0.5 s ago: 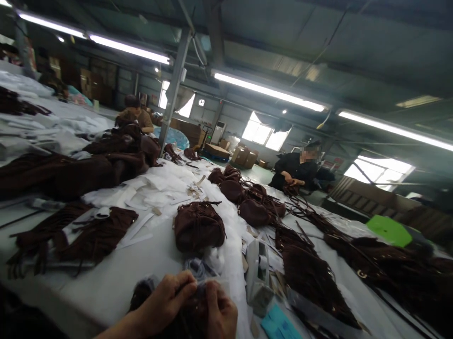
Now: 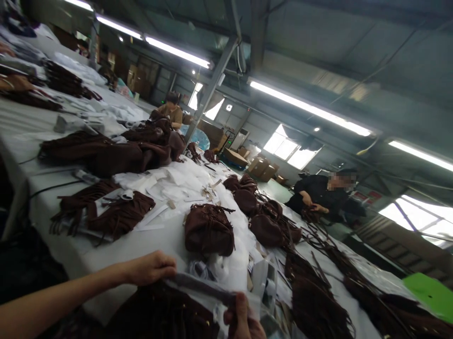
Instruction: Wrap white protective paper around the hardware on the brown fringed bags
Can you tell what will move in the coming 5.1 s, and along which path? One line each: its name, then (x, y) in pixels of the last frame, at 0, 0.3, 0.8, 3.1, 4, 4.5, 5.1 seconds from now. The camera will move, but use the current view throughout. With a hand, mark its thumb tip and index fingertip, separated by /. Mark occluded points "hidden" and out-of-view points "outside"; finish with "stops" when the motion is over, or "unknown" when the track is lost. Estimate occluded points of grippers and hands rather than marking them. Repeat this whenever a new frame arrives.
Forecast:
paper-wrapped bag strap: (202, 285) (217, 291) (204, 270) (184, 265) (191, 271) (191, 277) (192, 278)
left hand: (177, 273)/(170, 280) (205, 284)/(213, 278) (200, 304)/(199, 309) (185, 252)/(182, 265) (186, 264)/(188, 265) (185, 277)/(189, 269) (188, 268)/(188, 274)
right hand: (238, 289)/(226, 312) (232, 283)/(221, 306) (206, 279)/(208, 264) unknown

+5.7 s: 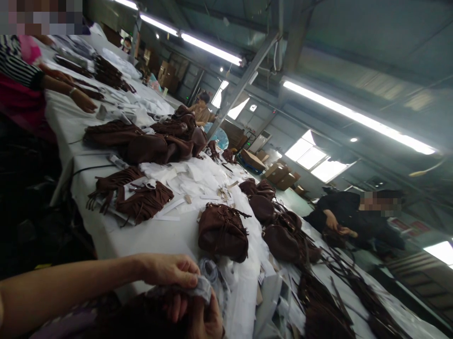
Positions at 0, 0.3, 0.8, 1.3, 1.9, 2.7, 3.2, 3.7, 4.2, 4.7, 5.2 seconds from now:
paper-wrapped bag strap: (201, 287) (199, 282) (207, 271) (210, 269) (214, 275) (213, 276) (214, 286) (215, 289) (214, 285) (206, 291) (203, 302)
left hand: (201, 280)/(196, 293) (199, 278)/(193, 284) (209, 265)/(204, 277) (211, 263)/(212, 276) (211, 268)/(210, 280) (212, 275)/(208, 284) (210, 286)/(209, 298) (216, 292)/(216, 294) (211, 285)/(210, 289) (207, 295)/(207, 296) (203, 301)/(204, 299)
right hand: (202, 291)/(204, 279) (203, 294)/(209, 277) (200, 285)/(203, 278) (200, 280)/(205, 276) (206, 285)/(208, 282) (206, 291)/(207, 287) (208, 296)/(204, 290) (216, 295)/(206, 287) (211, 294)/(197, 292) (211, 297)/(214, 288) (207, 304)/(211, 289)

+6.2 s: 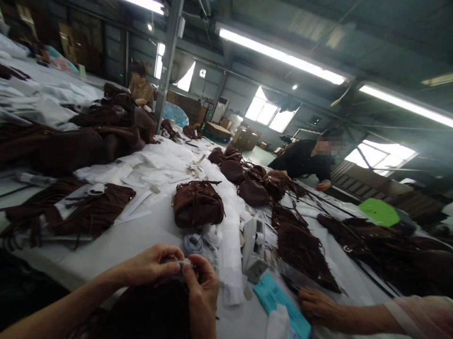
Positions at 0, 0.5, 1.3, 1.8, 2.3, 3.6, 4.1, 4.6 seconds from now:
paper-wrapped bag strap: (183, 266) (179, 271) (181, 273) (183, 269) (181, 253) (186, 255) (188, 258) (186, 253)
white protective paper strip: hidden (255, 316) (247, 299) (254, 306) (249, 247) (184, 248) (180, 246) (176, 240)
left hand: (182, 264)/(183, 264) (179, 268)/(182, 270) (180, 267)/(183, 266) (179, 265)/(181, 265) (178, 250)/(179, 254) (182, 256)/(182, 256) (181, 261)/(189, 255) (179, 251)/(181, 255)
right hand: (186, 263)/(188, 256) (184, 267)/(187, 261) (250, 293)/(246, 289) (268, 310)/(266, 313) (248, 270)/(246, 270) (186, 261)/(184, 259) (188, 262)/(188, 259) (186, 266)/(192, 261)

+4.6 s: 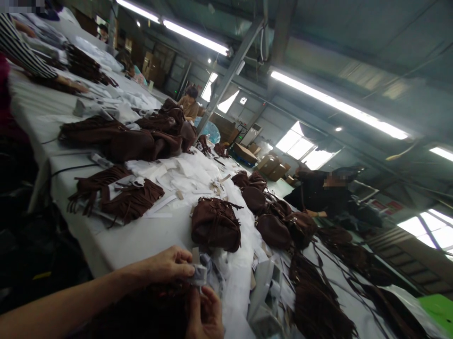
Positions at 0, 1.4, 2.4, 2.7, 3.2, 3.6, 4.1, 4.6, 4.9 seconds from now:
paper-wrapped bag strap: (199, 275) (196, 286) (191, 299) (192, 299) (195, 291) (191, 294) (193, 292) (193, 291) (192, 288)
white protective paper strip: (196, 258) (200, 279) (194, 297) (194, 297) (196, 282) (193, 297) (194, 288) (194, 289) (194, 284)
left hand: (196, 271)/(194, 275) (198, 296)/(197, 301) (202, 282)/(181, 297) (203, 280)/(183, 295) (192, 301)/(190, 302) (187, 300)/(192, 306) (193, 293)/(196, 299) (197, 293)/(196, 295) (194, 287)/(197, 290)
right hand: (196, 290)/(200, 286) (200, 294)/(197, 283) (193, 307)/(189, 299) (196, 305)/(189, 299) (196, 306)/(191, 289) (192, 300)/(204, 277) (201, 288)/(194, 288) (201, 295)/(193, 290) (200, 297)/(191, 285)

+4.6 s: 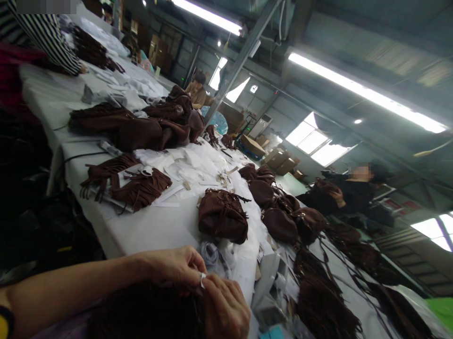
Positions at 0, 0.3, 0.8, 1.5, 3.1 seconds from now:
paper-wrapped bag strap: (202, 281) (200, 278) (207, 274) (205, 269) (208, 262)
white protective paper strip: (203, 280) (202, 274) (208, 271) (202, 268) (203, 261)
left hand: (206, 283)/(205, 284) (203, 276)/(205, 279) (206, 274)/(206, 274) (205, 269)/(200, 271) (203, 265)/(204, 265)
right hand: (210, 286)/(202, 281) (209, 287)/(200, 276) (208, 282)/(204, 272) (278, 301)/(272, 306) (229, 308)/(224, 305)

